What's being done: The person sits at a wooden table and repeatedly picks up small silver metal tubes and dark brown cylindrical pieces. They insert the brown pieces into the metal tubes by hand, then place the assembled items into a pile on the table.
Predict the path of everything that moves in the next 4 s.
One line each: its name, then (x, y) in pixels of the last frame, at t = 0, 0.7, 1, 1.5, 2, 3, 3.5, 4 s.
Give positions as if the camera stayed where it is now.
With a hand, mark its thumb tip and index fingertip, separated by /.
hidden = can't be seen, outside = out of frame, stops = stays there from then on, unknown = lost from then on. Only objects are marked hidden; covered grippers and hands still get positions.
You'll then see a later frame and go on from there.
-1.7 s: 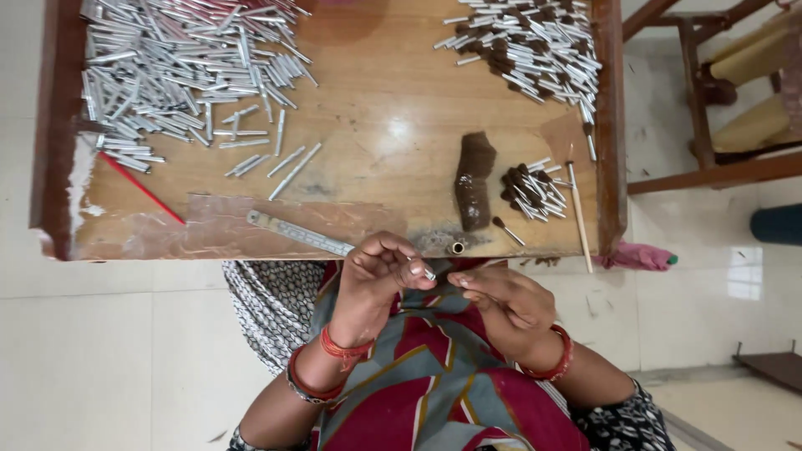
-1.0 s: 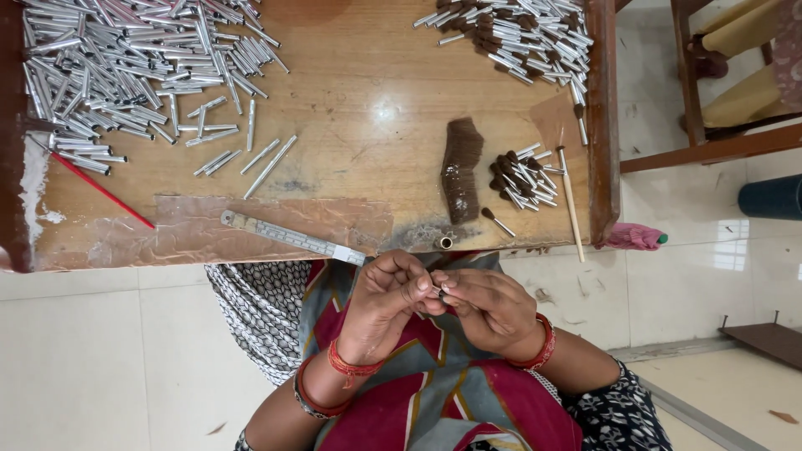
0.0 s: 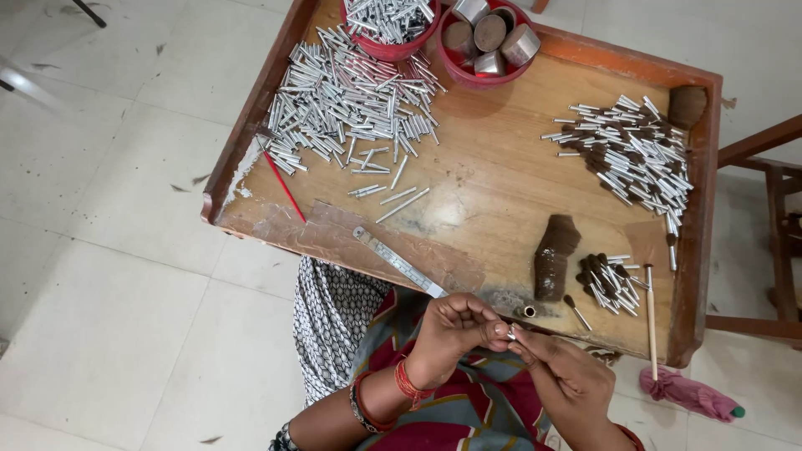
silver metal tube: (509, 336) (501, 332) (506, 342) (510, 337) (507, 332) (502, 306) (502, 298) (523, 323)
thin wooden stick: (652, 322) (652, 322) (652, 322) (652, 322) (652, 322) (532, 334) (536, 330) (670, 326)
left hand: (498, 325)/(494, 319) (496, 335)/(494, 320) (497, 338)/(496, 329) (498, 335)/(496, 325) (504, 337)/(508, 328) (500, 307)/(501, 297) (499, 307)/(498, 294) (524, 338)/(524, 327)
right hand: (525, 350)/(525, 327) (525, 358)/(530, 330) (531, 357)/(535, 335) (509, 366)/(530, 332) (550, 341)/(563, 324) (552, 359)/(538, 330) (555, 361)/(542, 330) (569, 335)/(568, 318)

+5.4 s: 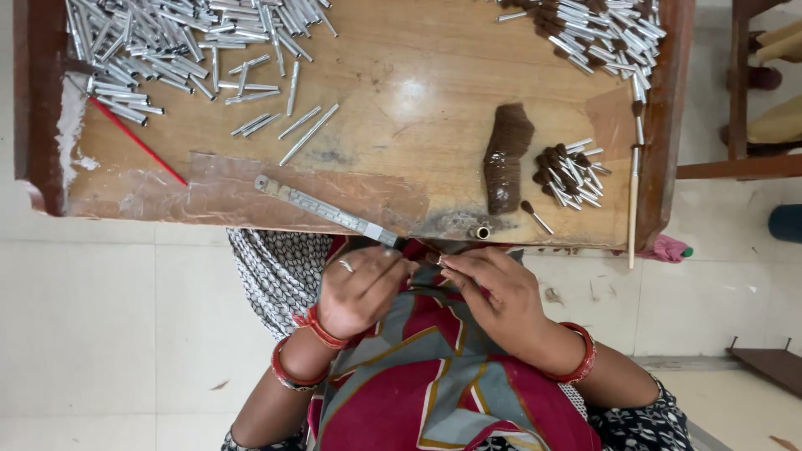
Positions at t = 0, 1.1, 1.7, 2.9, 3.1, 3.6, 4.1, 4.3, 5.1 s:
silver metal tube: (445, 262) (410, 250) hidden hidden hidden hidden hidden hidden hidden
brown bristle tuft: (430, 258) (395, 245) hidden hidden hidden hidden hidden hidden hidden
left hand: (404, 271)/(405, 262) (372, 247)/(369, 228) (509, 193)/(518, 168) (503, 211)/(518, 161) (501, 202)/(513, 156) (471, 213)/(467, 169) (475, 242)/(470, 227) (494, 210)/(492, 191) (500, 214)/(505, 199)
right hand: (453, 275)/(447, 257) (422, 267)/(411, 246) (546, 249)/(526, 223) (516, 235)/(513, 222) (515, 245)/(507, 234) (516, 249)/(504, 231) (505, 241)/(506, 227) (507, 238)/(507, 220) (514, 243)/(504, 228)

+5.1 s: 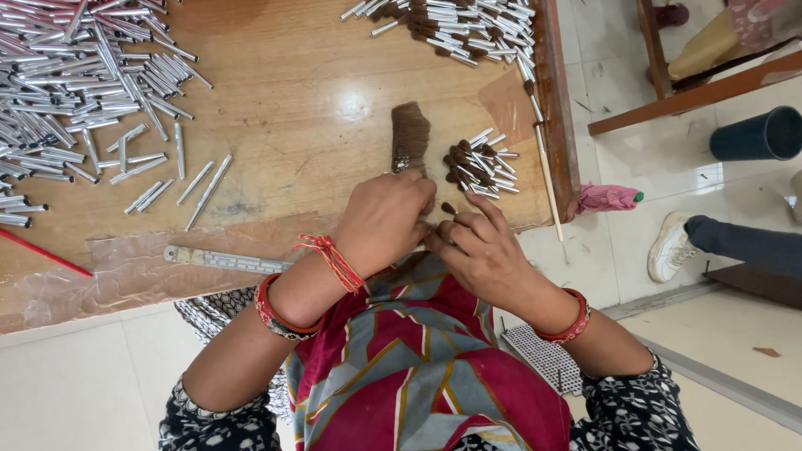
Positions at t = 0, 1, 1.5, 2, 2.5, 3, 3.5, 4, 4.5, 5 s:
small brass cup mould: (407, 247) (407, 247) (407, 247) (407, 247) (417, 249) (413, 252) (418, 259) (417, 250) (414, 250) (409, 247)
brown bristle tuft: (430, 234) (415, 262) (421, 290) (438, 267) (418, 242) (413, 249) (418, 258) (417, 248) (414, 248) (409, 245)
left hand: (422, 225)/(421, 210) (402, 285)/(395, 265) (412, 289)/(412, 288) (394, 279)/(394, 278) (410, 258)/(411, 238) (403, 261)/(395, 230) (407, 270)/(399, 232) (403, 273)/(390, 251) (414, 266)/(398, 244) (405, 257)/(397, 244)
right hand: (445, 249)/(429, 238) (435, 274)/(427, 260) (427, 303)/(423, 269) (445, 280)/(443, 272) (433, 251)/(428, 240) (428, 273)/(420, 242) (423, 268)/(414, 244) (424, 258)/(415, 236) (425, 258)/(411, 236) (422, 265)/(408, 234)

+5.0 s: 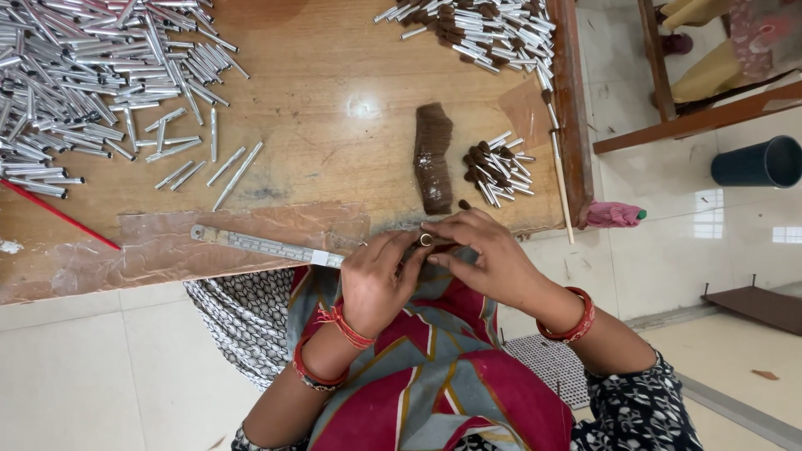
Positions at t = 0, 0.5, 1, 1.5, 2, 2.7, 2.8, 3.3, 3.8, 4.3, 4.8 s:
silver metal tube: (160, 137) (160, 137) (160, 137) (160, 137) (160, 137) (292, 211) (311, 222) (413, 279) (427, 289) (419, 273) (423, 281)
brown bristle tuft: (426, 238) (422, 236) (433, 277) (440, 273) (426, 295) (446, 287) (446, 288) (426, 277) (432, 293) (425, 273) (427, 284)
left hand: (421, 249)/(415, 236) (418, 249)/(414, 239) (423, 284)/(433, 285) (416, 286)/(425, 286) (421, 295)/(422, 296) (173, 145)/(154, 141) (166, 135)/(155, 136) (399, 281)/(402, 271) (413, 279)/(409, 277) (405, 270)/(399, 267) (410, 277)/(402, 273)
right hand: (437, 259)/(425, 227) (426, 245)/(419, 232) (446, 282)/(442, 273) (462, 280)/(453, 271) (439, 308)/(427, 282) (461, 287)/(450, 277) (458, 287)/(448, 275) (444, 286)/(440, 276) (440, 293)/(440, 281) (436, 284)/(429, 268) (436, 293)/(425, 271)

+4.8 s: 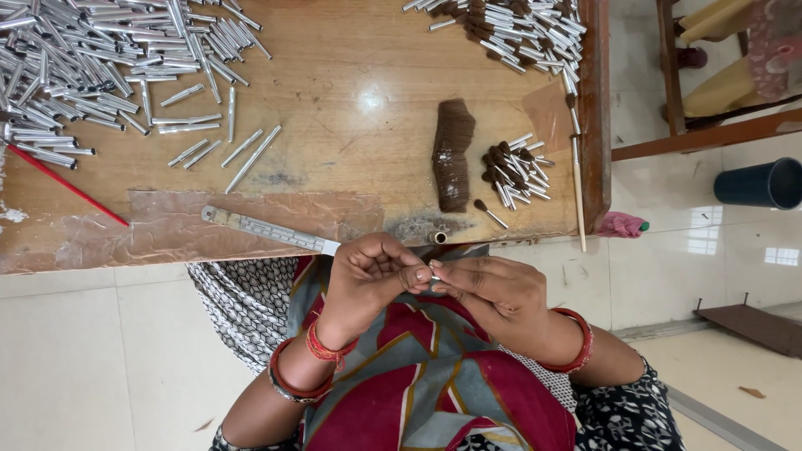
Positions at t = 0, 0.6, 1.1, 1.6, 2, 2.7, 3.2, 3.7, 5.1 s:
silver metal tube: (432, 277) (435, 276) (430, 268) (430, 271) (397, 247) (397, 224) (414, 232) (416, 231) (446, 253)
thin wooden stick: (580, 194) (580, 194) (580, 194) (580, 194) (580, 194) (501, 225) (452, 251) (564, 171) (574, 168)
left hand: (422, 271)/(414, 266) (423, 274)/(416, 265) (415, 266)/(411, 261) (425, 268)/(421, 259) (403, 255)/(403, 234) (394, 232)/(392, 219) (407, 238)/(404, 228) (419, 246)/(418, 230) (441, 273)/(442, 261)
right hand: (448, 289)/(440, 266) (456, 292)/(452, 267) (434, 296)/(446, 263) (441, 275)/(445, 260) (543, 198)/(558, 172) (515, 248)/(497, 222) (479, 267)/(450, 245) (565, 202)/(562, 170) (454, 259)/(458, 254)

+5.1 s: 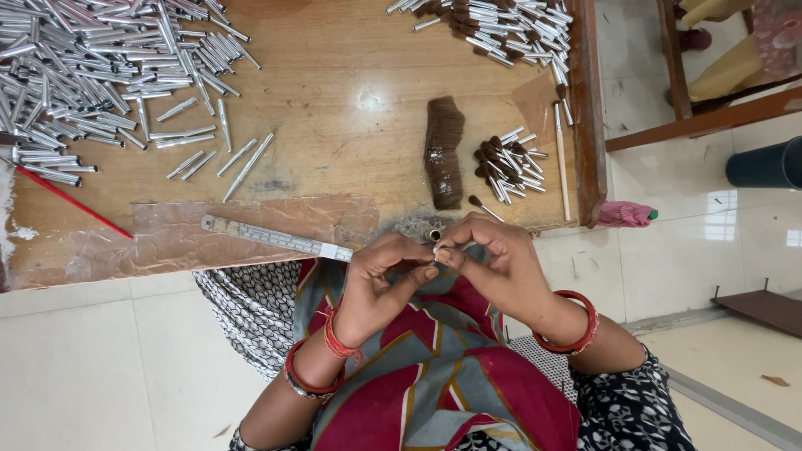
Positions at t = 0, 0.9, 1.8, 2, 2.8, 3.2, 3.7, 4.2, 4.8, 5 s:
silver metal tube: (436, 251) (356, 264) (511, 167) hidden hidden hidden hidden hidden hidden hidden
brown bristle tuft: hidden (344, 258) (493, 158) hidden hidden hidden hidden hidden hidden hidden
brown bristle tuft: hidden hidden hidden hidden (454, 210) (456, 214) (450, 227) (448, 236) (445, 215) (452, 216)
left hand: (432, 271)/(432, 259) (308, 272)/(299, 253) (364, 232)/(361, 217) (430, 197)/(434, 158) (453, 204)/(465, 109) (448, 203)/(460, 111) (458, 194)/(457, 112) (402, 233)/(395, 219) (437, 208)/(432, 188) (454, 204)/(444, 191)
right hand: (443, 257)/(447, 251) (373, 276)/(351, 260) (511, 185)/(506, 168) (503, 224)/(479, 208) (466, 228)/(463, 212) (465, 224)/(460, 211) (467, 238)/(460, 224) (465, 248)/(459, 231) (462, 232)/(455, 215) (469, 235)/(458, 219)

